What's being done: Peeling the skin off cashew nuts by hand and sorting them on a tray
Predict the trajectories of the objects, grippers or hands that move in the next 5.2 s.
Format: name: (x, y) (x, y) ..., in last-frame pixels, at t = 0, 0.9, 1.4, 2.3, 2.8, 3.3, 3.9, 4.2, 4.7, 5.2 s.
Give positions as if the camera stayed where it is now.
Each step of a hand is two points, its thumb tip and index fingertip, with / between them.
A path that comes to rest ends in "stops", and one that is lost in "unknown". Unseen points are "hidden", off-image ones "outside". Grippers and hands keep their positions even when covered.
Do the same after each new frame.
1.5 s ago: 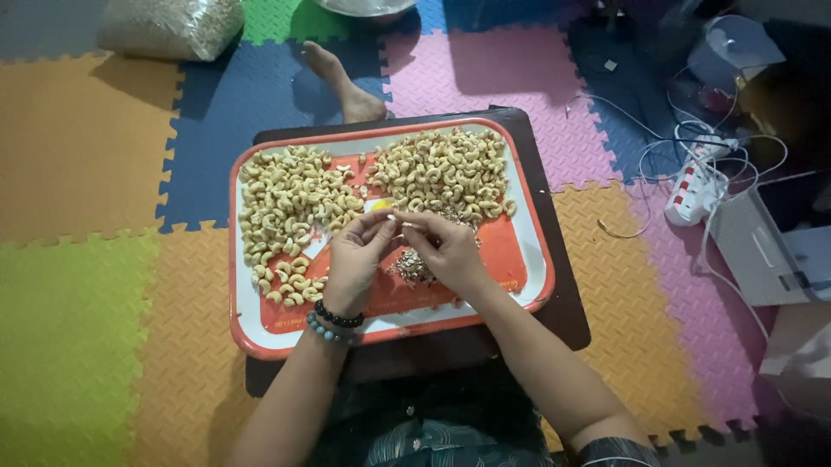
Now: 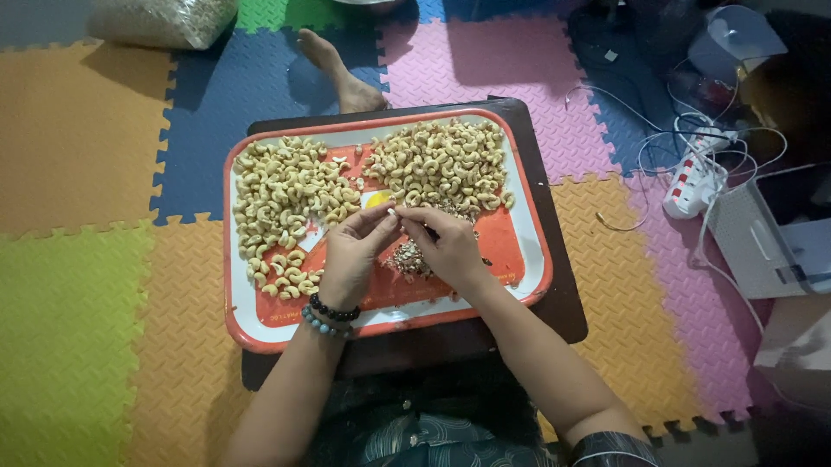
right hand: (406, 220)/(397, 209) (408, 220)/(399, 208) (404, 219)/(397, 204) (406, 215)/(397, 209) (409, 215)/(405, 193) (404, 219)/(394, 208) stops

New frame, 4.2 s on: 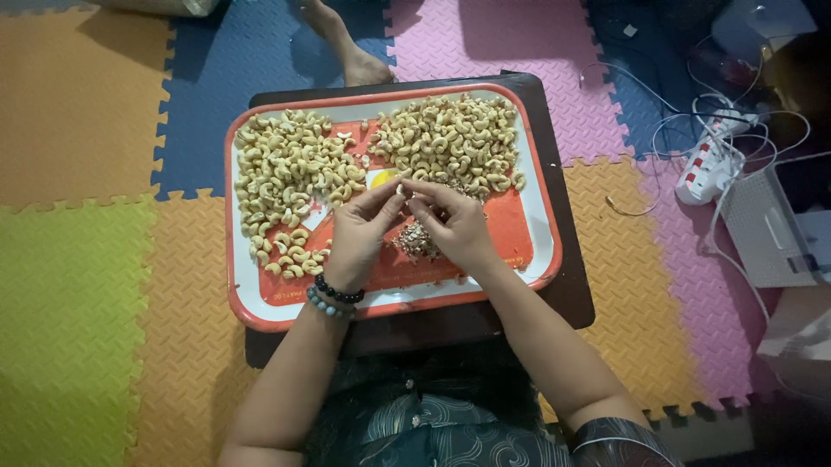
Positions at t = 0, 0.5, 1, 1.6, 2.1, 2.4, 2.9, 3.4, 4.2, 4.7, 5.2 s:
left hand: (402, 194)/(400, 177) (403, 196)/(401, 174) (401, 200)/(401, 179) (404, 196)/(402, 177) (399, 196)/(401, 174) (400, 197)/(399, 177) (400, 199)/(400, 182) (402, 200)/(403, 186) (401, 199)/(405, 186) (396, 197)/(398, 187) (399, 203)/(401, 198)

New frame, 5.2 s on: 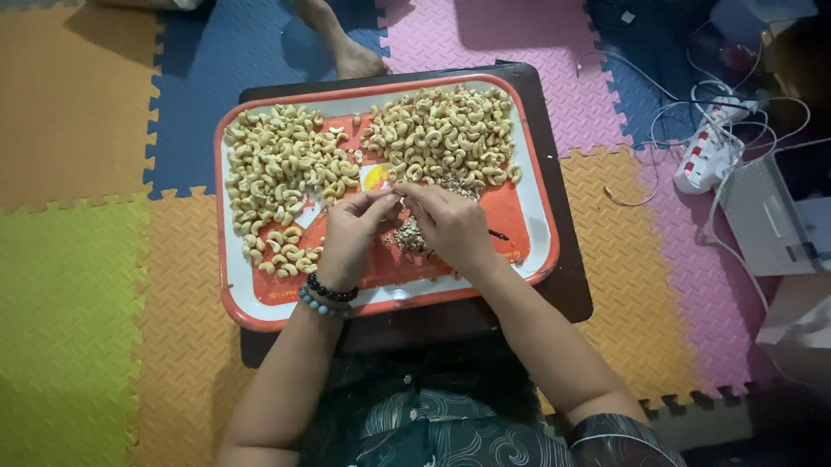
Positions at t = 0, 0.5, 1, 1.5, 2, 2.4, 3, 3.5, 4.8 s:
small dark-handled peeling knife: (448, 214) (446, 213) (443, 214) (440, 224) (431, 197) (441, 209) (546, 188) (558, 205) (548, 196)
left hand: (392, 199)/(394, 194) (396, 196)/(398, 191) (396, 200)/(399, 197) (398, 201)/(401, 203) (388, 197)/(393, 202) (397, 204)/(403, 207) (352, 162)/(348, 145) (321, 138)/(326, 119) (282, 186)/(307, 150)
right hand: (409, 200)/(397, 186) (418, 204)/(409, 182) (416, 199)/(406, 190) (412, 206)/(406, 191) (398, 197)/(390, 188) (413, 207)/(407, 194) (525, 199)/(551, 154) (538, 209)/(560, 169) (502, 191)/(503, 144)

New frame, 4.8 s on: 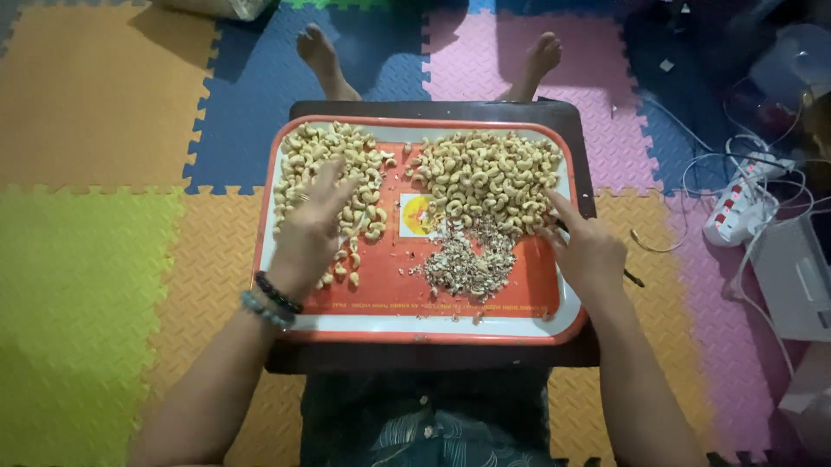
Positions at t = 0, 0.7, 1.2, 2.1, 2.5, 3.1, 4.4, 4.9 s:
small dark-handled peeling knife: (591, 246) (536, 203) (533, 193) (499, 233) (497, 236) (498, 241) (508, 228) (544, 196)
cashew nut: hidden hidden hidden (460, 202) (455, 209) (453, 212) (444, 209) hidden
left hand: (330, 207)/(361, 176) (422, 310)/(420, 306) (334, 210)/(326, 206) (450, 206)/(448, 194) (455, 216)/(450, 200) (456, 221)/(451, 203) (437, 213)/(446, 193) (399, 199)/(403, 183)
right hand: (543, 235)/(550, 190) (507, 219)/(509, 168) (502, 200)/(517, 144) (474, 221)/(468, 198) (466, 223)/(461, 205) (466, 218)/(456, 208) (484, 214)/(479, 190) (526, 199)/(547, 144)

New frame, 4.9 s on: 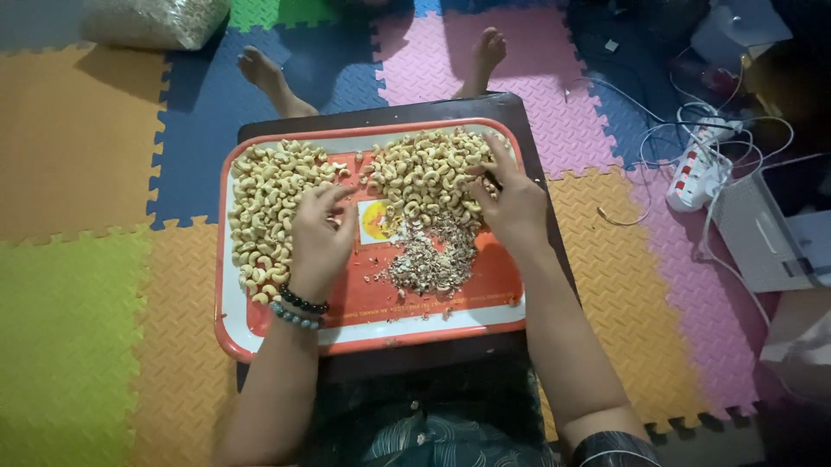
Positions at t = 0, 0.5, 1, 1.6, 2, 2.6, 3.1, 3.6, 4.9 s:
small dark-handled peeling knife: (491, 183) (464, 210) (449, 218) (442, 230) (445, 232) (444, 229) (446, 228) stops
cashew nut: hidden (421, 205) (406, 214) (401, 210) (402, 213) (402, 210) (401, 207) (404, 210) (402, 217)
left hand: (352, 204)/(354, 188) (414, 225)/(411, 197) (399, 212)/(400, 200) (401, 217)/(399, 199) (399, 219)/(401, 203) (396, 217)/(400, 202) (397, 214)/(400, 194) (401, 219)/(402, 200) (411, 227)/(400, 207)
right hand: (475, 188)/(486, 132) (428, 209)/(446, 153) (417, 220)/(430, 172) (413, 221)/(404, 199) (413, 219)/(403, 200) (415, 223)/(405, 202) (418, 215)/(407, 199) stops

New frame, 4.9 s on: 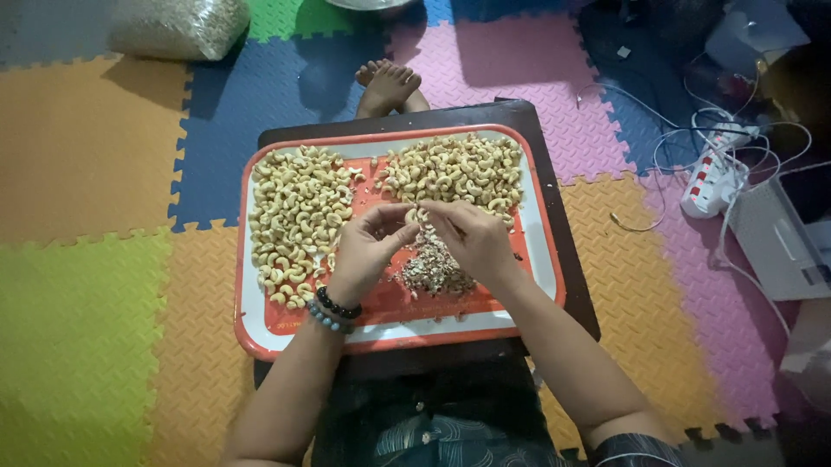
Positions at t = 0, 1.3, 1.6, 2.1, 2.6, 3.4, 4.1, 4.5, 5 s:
small dark-handled peeling knife: (461, 231) (468, 233) (465, 235) (463, 230) (465, 231) (475, 216) (459, 230) stops
left hand: (422, 227)/(411, 208) (423, 225)/(418, 207) (421, 226)/(418, 208) (421, 225)/(417, 210) (405, 218)/(404, 210) (416, 212)/(414, 198) (409, 210)/(408, 197) stops
right hand: (434, 211)/(422, 201) (430, 218)/(420, 211) (428, 222)/(414, 213) (430, 221)/(422, 209) (429, 219)/(419, 209) (428, 203)/(412, 177) (427, 218)/(417, 202) stops

